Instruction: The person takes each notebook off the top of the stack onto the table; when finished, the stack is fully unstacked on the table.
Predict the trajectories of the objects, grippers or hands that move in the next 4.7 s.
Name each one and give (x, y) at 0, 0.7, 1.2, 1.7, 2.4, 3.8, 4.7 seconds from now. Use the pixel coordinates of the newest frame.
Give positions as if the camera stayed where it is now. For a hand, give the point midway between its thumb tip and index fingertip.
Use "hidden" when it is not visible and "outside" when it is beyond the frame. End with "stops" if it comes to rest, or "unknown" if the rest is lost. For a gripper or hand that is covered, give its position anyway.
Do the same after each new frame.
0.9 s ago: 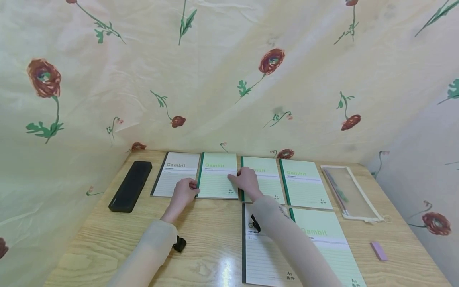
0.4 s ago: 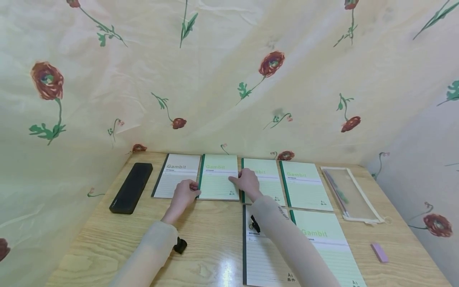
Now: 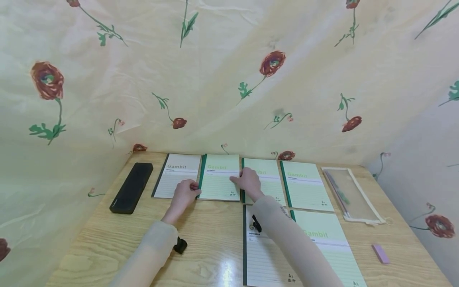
light green Gambit notebook: (220, 177) (229, 181) (229, 202) (223, 228) (215, 240) stops
right hand: (243, 180) (252, 181) (253, 201) (248, 227) (240, 241) (244, 235) (250, 199)

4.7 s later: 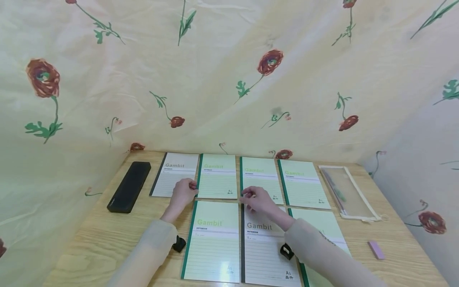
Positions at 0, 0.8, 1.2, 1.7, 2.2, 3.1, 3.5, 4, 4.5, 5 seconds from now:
light green Gambit notebook: (217, 175) (217, 175) (217, 175) (217, 175) (219, 177) (216, 175) (202, 173) (174, 179) (156, 215) (155, 233)
left hand: (205, 188) (205, 181) (208, 175) (216, 178) (215, 179) (207, 174) (191, 170) (163, 176) (145, 210) (145, 231)
right hand: (248, 197) (243, 189) stops

